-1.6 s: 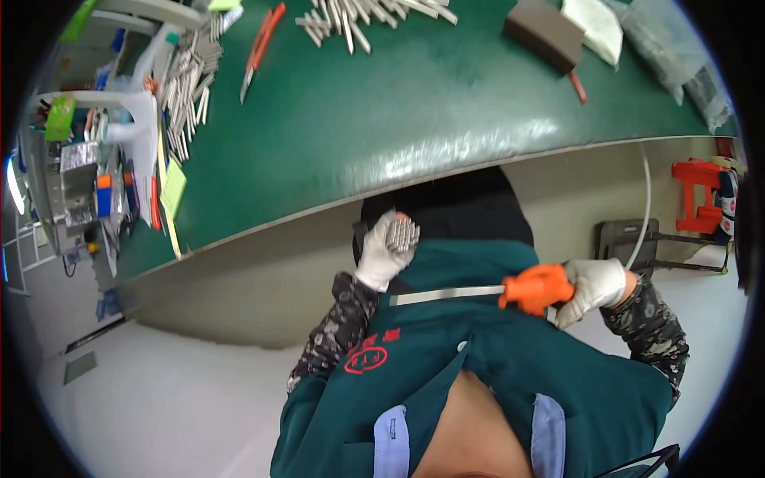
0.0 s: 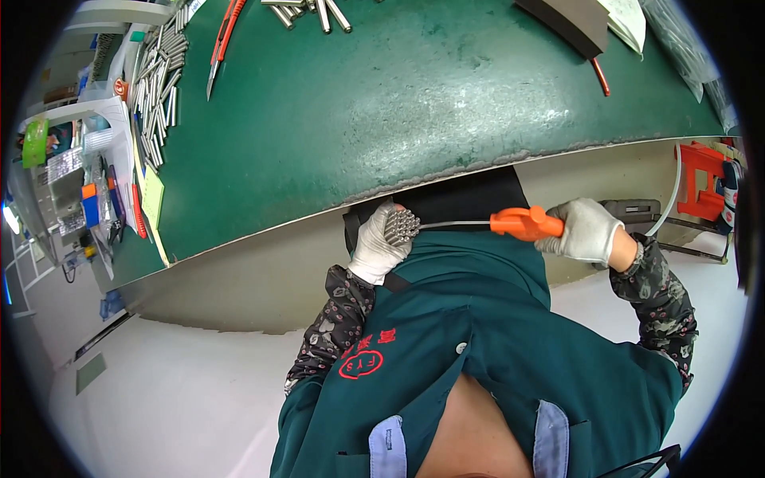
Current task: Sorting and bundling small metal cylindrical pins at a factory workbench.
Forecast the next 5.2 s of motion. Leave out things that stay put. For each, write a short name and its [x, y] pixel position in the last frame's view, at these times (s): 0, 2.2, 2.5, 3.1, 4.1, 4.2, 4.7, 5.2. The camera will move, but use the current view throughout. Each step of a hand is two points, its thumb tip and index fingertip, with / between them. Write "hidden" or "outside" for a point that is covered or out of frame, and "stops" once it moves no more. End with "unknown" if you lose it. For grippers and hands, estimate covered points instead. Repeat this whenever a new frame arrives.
orange air blow gun: [528, 223] outside stops
bundle of metal pins: [402, 227] [384, 217] [400, 206] [390, 71] [366, 53] [350, 49] [377, 71] [379, 59]
left hand: [408, 237]/[404, 209] [404, 235]/[391, 203] [443, 263]/[398, 112] [391, 78]/[385, 36] [415, 64]/outside [391, 58]/outside [408, 79]/outside [407, 73]/outside
right hand: [537, 251]/[554, 233] [578, 69]/[589, 47] [360, 313]/[378, 132] [388, 21]/[386, 26] [405, 26]/[362, 26] [413, 21]/[356, 28] [400, 20]/[355, 21] [388, 12]/[353, 16]

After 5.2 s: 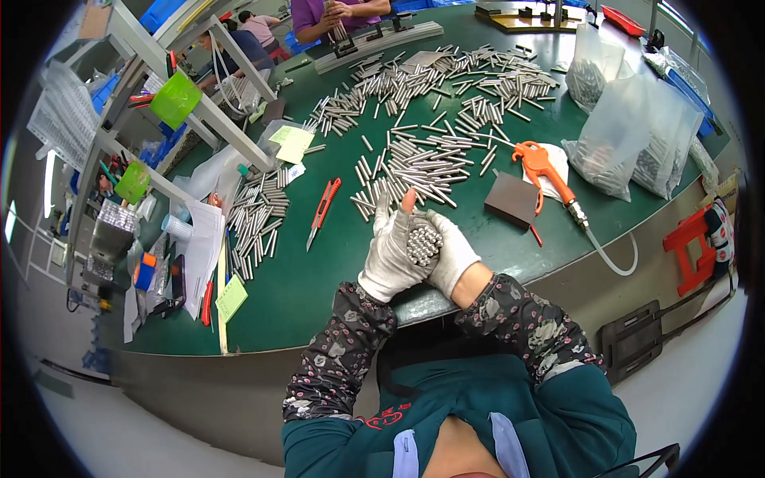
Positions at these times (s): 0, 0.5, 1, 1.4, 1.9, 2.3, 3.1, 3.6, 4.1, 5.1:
bundle of metal pins: [423, 244] [418, 241] [403, 234] [403, 236] [403, 236] [384, 224] stops
left hand: [439, 253]/[410, 189] [430, 242]/[420, 209] [424, 245]/[408, 213] [424, 243]/[407, 211] [423, 237]/[409, 213] [408, 240]/[386, 204] [406, 244]/[394, 210] [407, 247]/[391, 208] [409, 244]/[395, 211] [414, 239]/[397, 207]
right hand: [428, 210]/[407, 212] [419, 208]/[402, 212] [407, 214]/[391, 207] [409, 214]/[388, 211] [407, 215]/[391, 211] [411, 218]/[404, 213] [401, 233]/[400, 218] [402, 234]/[399, 219] [401, 238]/[400, 216] [395, 231]/[398, 223]

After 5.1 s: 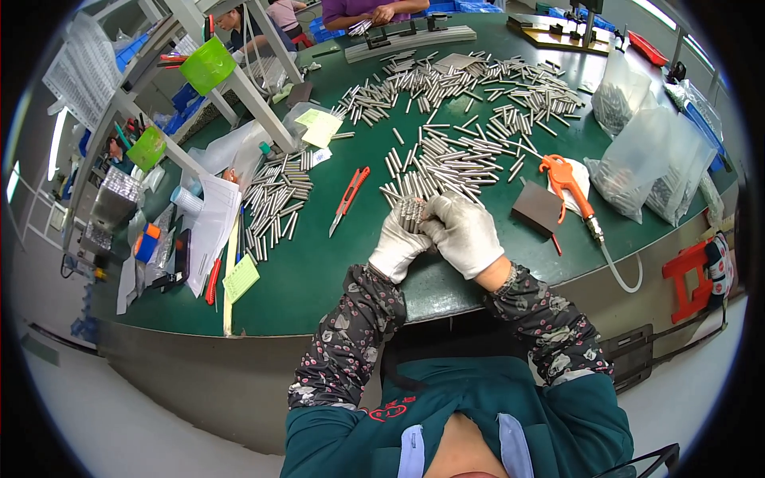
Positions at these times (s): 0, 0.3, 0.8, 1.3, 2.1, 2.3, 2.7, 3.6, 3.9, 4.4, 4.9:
single metal pin: hidden hidden hidden hidden [302, 229] [294, 198] hidden hidden hidden hidden hidden
left hand: [441, 236]/[426, 203] [440, 233]/[430, 204] [435, 225]/[428, 201] [435, 222]/[426, 201] [415, 243]/[421, 220] [413, 214]/[425, 205] [424, 220]/[405, 193] [422, 238]/[410, 202] stops
right hand: [426, 225]/[430, 218] [424, 218]/[426, 210] [416, 207]/[418, 198] [407, 197]/[408, 186] [302, 214]/[307, 212] [306, 206]/[308, 200] [421, 220]/[419, 200] [418, 223]/[414, 206] stops

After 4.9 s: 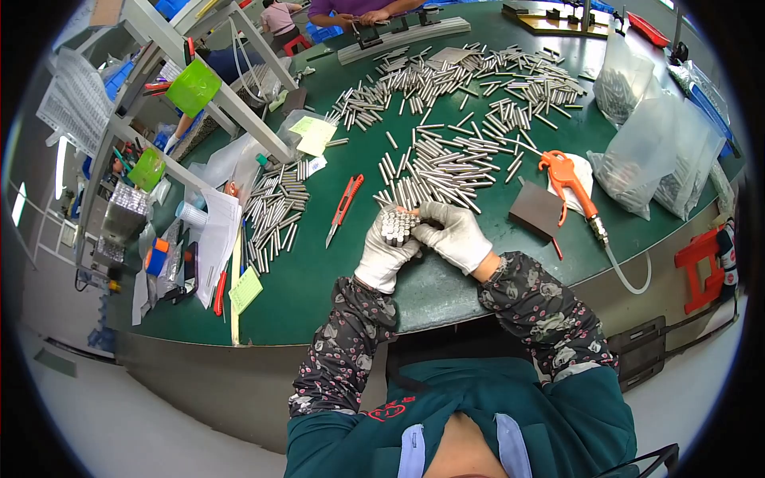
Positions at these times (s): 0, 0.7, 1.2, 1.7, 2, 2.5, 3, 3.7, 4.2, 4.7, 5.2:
bundle of metal pins: [396, 226] [395, 225] [395, 226] [398, 227] [395, 229] [357, 267] stops
single metal pin: hidden hidden hidden hidden hidden hidden hidden [348, 253] [293, 219] hidden hidden
left hand: [418, 244]/[403, 207] [419, 244]/[405, 208] [416, 244]/[404, 206] [417, 237]/[399, 208] [410, 240]/[393, 210] [380, 275]/[358, 245] [377, 281]/[357, 245] [376, 279]/[360, 246] [375, 277]/[357, 246] [371, 273]/[353, 243] [372, 280]/[355, 247]
right hand: [415, 231]/[409, 216] [413, 231]/[410, 214] [413, 230]/[409, 213] [415, 229]/[411, 213] [416, 231]/[410, 213] [375, 266]/[372, 257] [367, 266]/[357, 259] [347, 239]/[341, 230] [295, 218]/[295, 215] [366, 273]/[357, 250] [370, 270]/[363, 255]

